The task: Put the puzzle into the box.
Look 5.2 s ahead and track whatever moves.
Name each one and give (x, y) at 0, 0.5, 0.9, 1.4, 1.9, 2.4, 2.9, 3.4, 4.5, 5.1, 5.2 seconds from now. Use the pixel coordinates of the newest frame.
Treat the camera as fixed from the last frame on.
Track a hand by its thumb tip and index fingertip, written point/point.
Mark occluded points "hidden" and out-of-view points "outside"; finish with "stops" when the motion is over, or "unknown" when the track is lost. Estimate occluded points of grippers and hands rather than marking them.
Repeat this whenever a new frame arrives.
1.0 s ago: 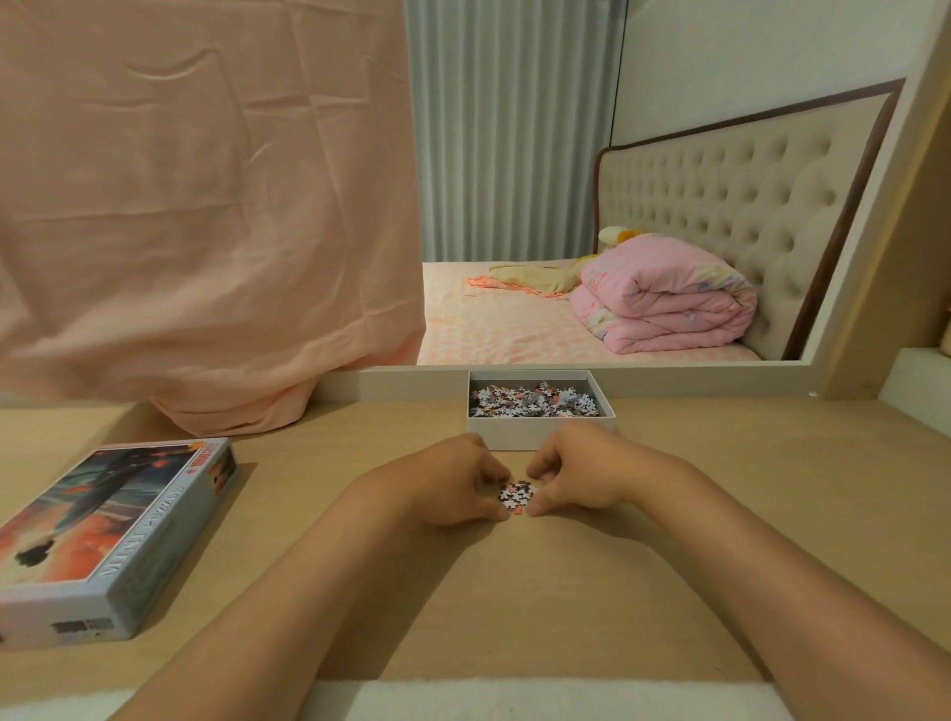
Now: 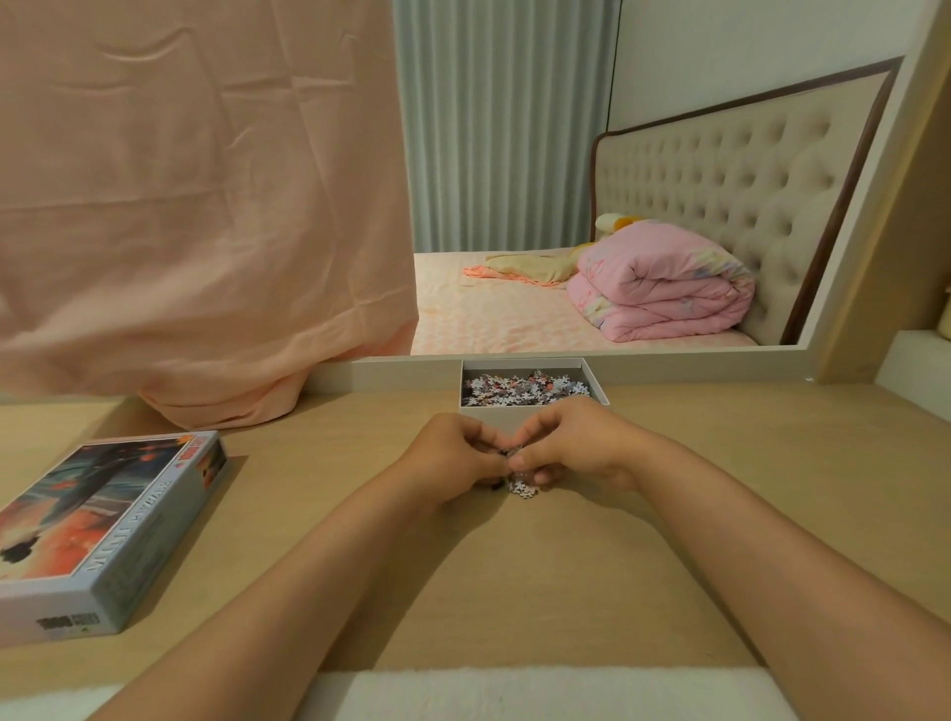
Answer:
white puzzle box base: (530, 394) (530, 394) (530, 394) (530, 394) (530, 394) (530, 394) (530, 394) (530, 394) (535, 423) (530, 430) (527, 445)
larger bunch of puzzle pieces: (508, 459) (523, 383) hidden hidden hidden hidden hidden hidden hidden hidden hidden
small bunch of puzzle pieces: (522, 486) (522, 486) (522, 486) (512, 484) (517, 480) (524, 386) hidden hidden hidden hidden hidden
red and white puzzle piece: hidden hidden hidden hidden hidden (532, 489) (528, 489) (539, 390) hidden hidden hidden
left hand: (518, 468)/(512, 454) (519, 385)/(521, 376) (508, 401)/(517, 396) (508, 480)/(518, 471) (518, 483)/(517, 475) (505, 388)/(509, 391) (509, 390)/(521, 391) (511, 469)/(505, 463) (540, 462)/(526, 404) (521, 433)/(492, 379) (497, 418)/(475, 364)
right hand: (514, 473)/(514, 455) (530, 380)/(526, 371) (529, 421)/(514, 410) (515, 488)/(515, 477) (530, 487)/(527, 479) (544, 385)/(534, 378) (524, 500)/(518, 486) (536, 385)/(542, 390) (518, 463)/(515, 407) (513, 434)/(501, 394) (495, 428)/(476, 383)

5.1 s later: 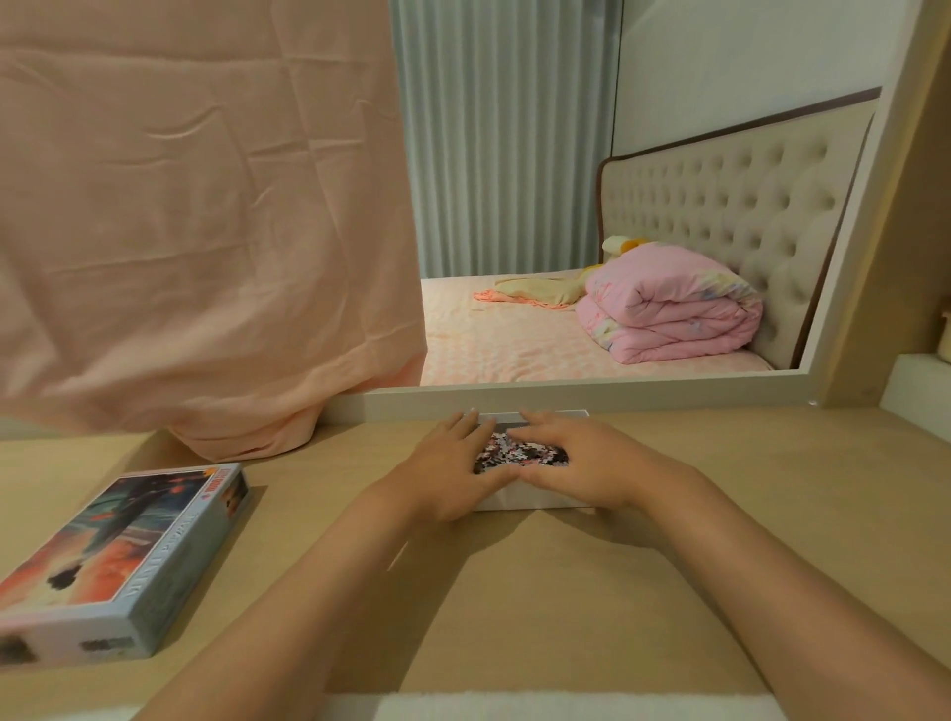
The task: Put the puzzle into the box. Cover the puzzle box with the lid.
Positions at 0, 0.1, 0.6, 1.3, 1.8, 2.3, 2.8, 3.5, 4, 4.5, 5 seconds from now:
illustrated puzzle box lid: (119, 550) (119, 550) (124, 555) (299, 507) (339, 425) (515, 403) (526, 420) (532, 427) (533, 437) (530, 451) (537, 450)
left hand: (520, 463)/(494, 410) (497, 449)/(477, 396) (229, 514)/(191, 477) (278, 546)/(295, 453) (329, 463)/(304, 400) (486, 446)/(446, 376) (503, 445)/(463, 385) (509, 453)/(475, 399) (511, 415)/(499, 434) (510, 437)/(503, 434) (517, 470)/(501, 423)
right hand: (512, 465)/(502, 425) (494, 460)/(477, 416) (239, 542)/(215, 477) (336, 533)/(342, 477) (373, 460)/(387, 389) (550, 428)/(568, 372) (567, 438)/(580, 390) (572, 446)/(581, 398) (549, 409)/(549, 422) (550, 436)/(557, 404) (567, 487)/(575, 408)

